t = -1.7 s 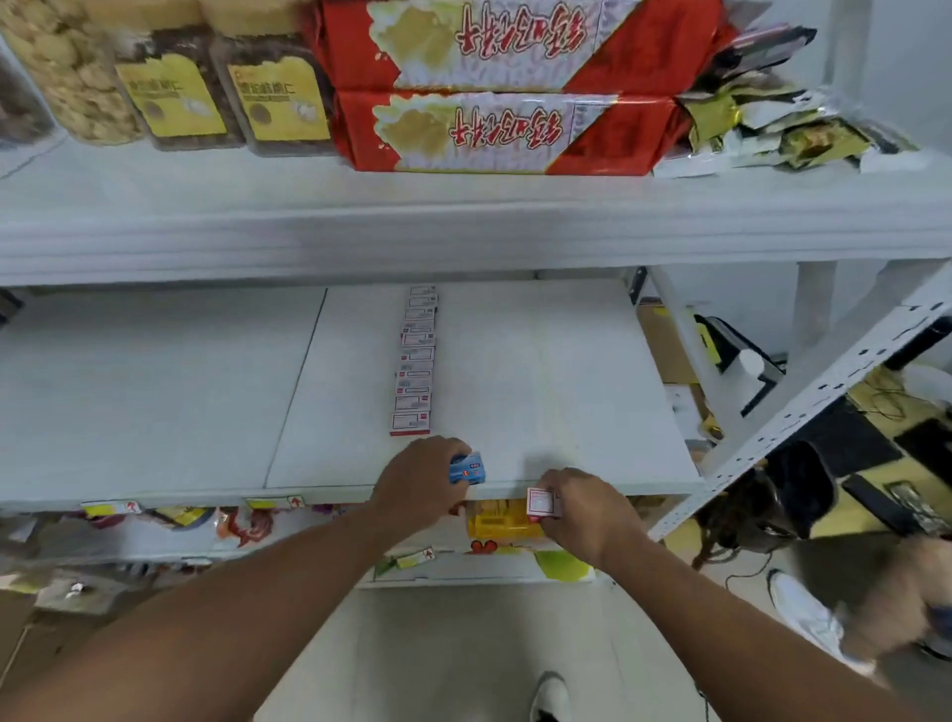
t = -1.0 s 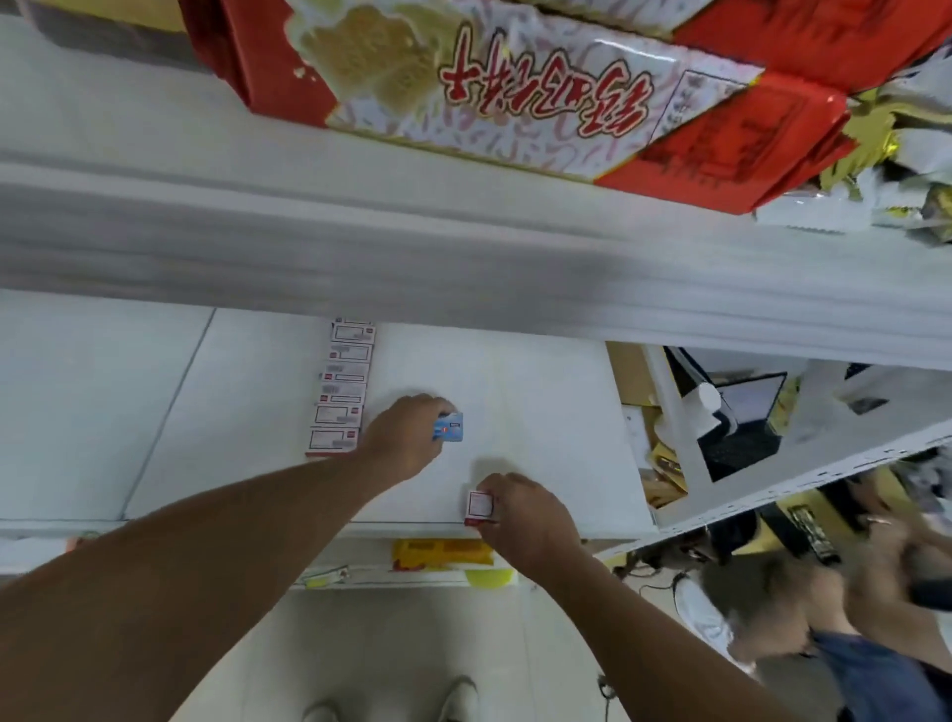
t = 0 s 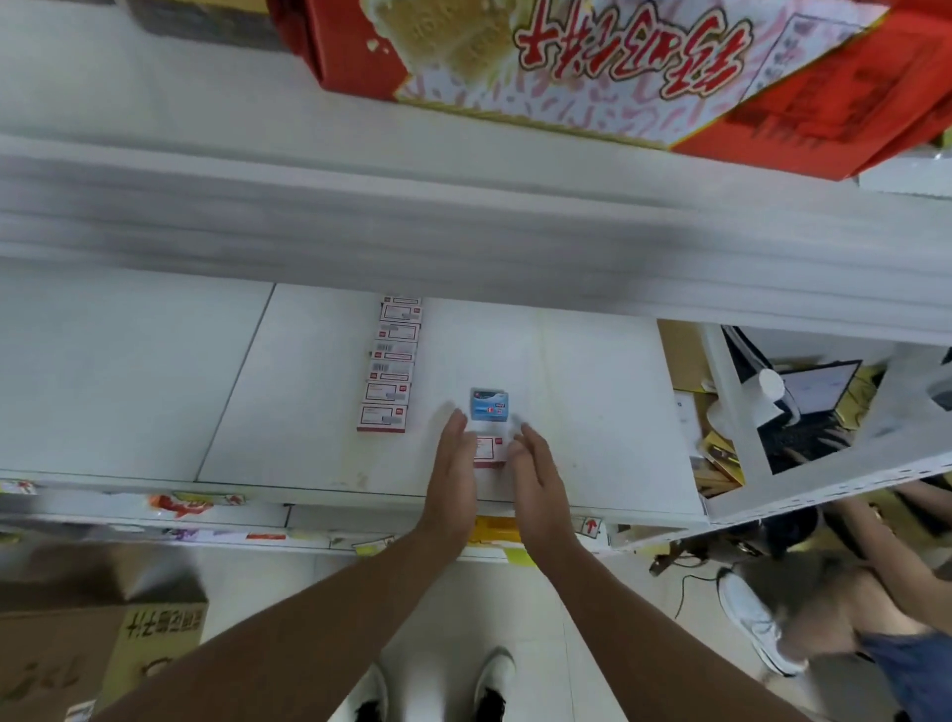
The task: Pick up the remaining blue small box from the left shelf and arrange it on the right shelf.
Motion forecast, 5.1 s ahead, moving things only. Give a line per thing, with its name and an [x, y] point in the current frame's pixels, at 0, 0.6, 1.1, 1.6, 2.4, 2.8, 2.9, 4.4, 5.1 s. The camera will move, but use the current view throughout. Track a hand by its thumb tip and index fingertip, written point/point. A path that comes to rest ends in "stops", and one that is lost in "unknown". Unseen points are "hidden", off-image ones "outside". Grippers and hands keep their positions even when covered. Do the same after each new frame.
small blue box: [489, 403] [494, 382] stops
small red and white box: [488, 448] [494, 406] stops
left hand: [477, 424]/[471, 418] [480, 371]/[508, 385] [468, 389]/[456, 375] [412, 487]/[405, 454] outside outside outside unknown
right hand: [518, 449]/[512, 426] [520, 385]/[488, 387] [539, 394]/[520, 390] [514, 461]/[510, 426] outside outside outside unknown

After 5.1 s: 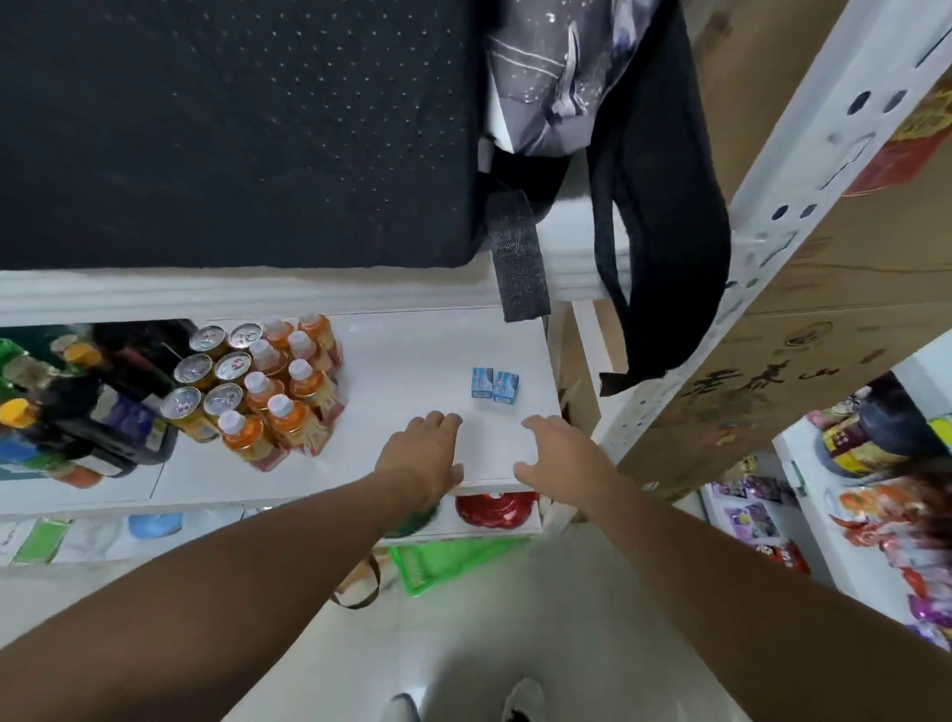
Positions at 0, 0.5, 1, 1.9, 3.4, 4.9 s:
small blue box: [482, 383] [487, 384] [463, 395] [506, 466] outside outside
small blue box: [506, 387] [505, 386] [510, 399] [614, 533] outside outside
left hand: [459, 464]/[454, 419] [485, 401]/[491, 350] [467, 408]/[462, 387] [510, 487]/[518, 441] outside outside
right hand: [516, 464]/[523, 421] [500, 407]/[511, 361] [502, 411]/[519, 384] [588, 547]/[627, 515] outside outside

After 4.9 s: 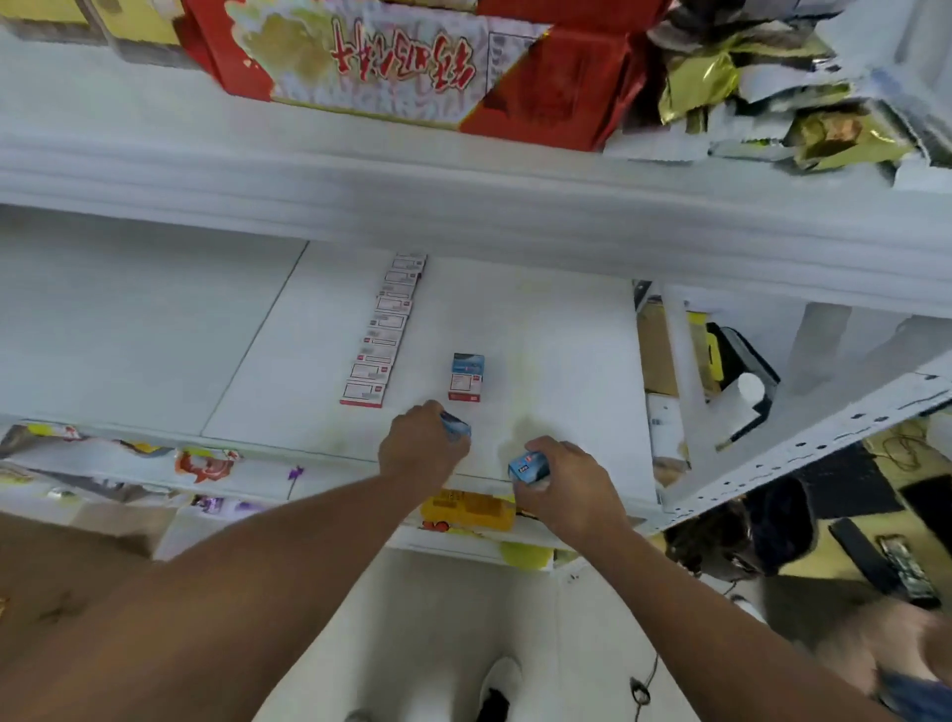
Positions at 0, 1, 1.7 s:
small blue box: [454, 426] [461, 406] [464, 400]
small blue box: [528, 467] [464, 435] [463, 423]
left hand: [471, 434]/[447, 421] [412, 430]/[405, 419] [440, 384]/[462, 382]
right hand: [520, 481]/[527, 446] [442, 436]/[484, 414] [481, 395]/[472, 386]

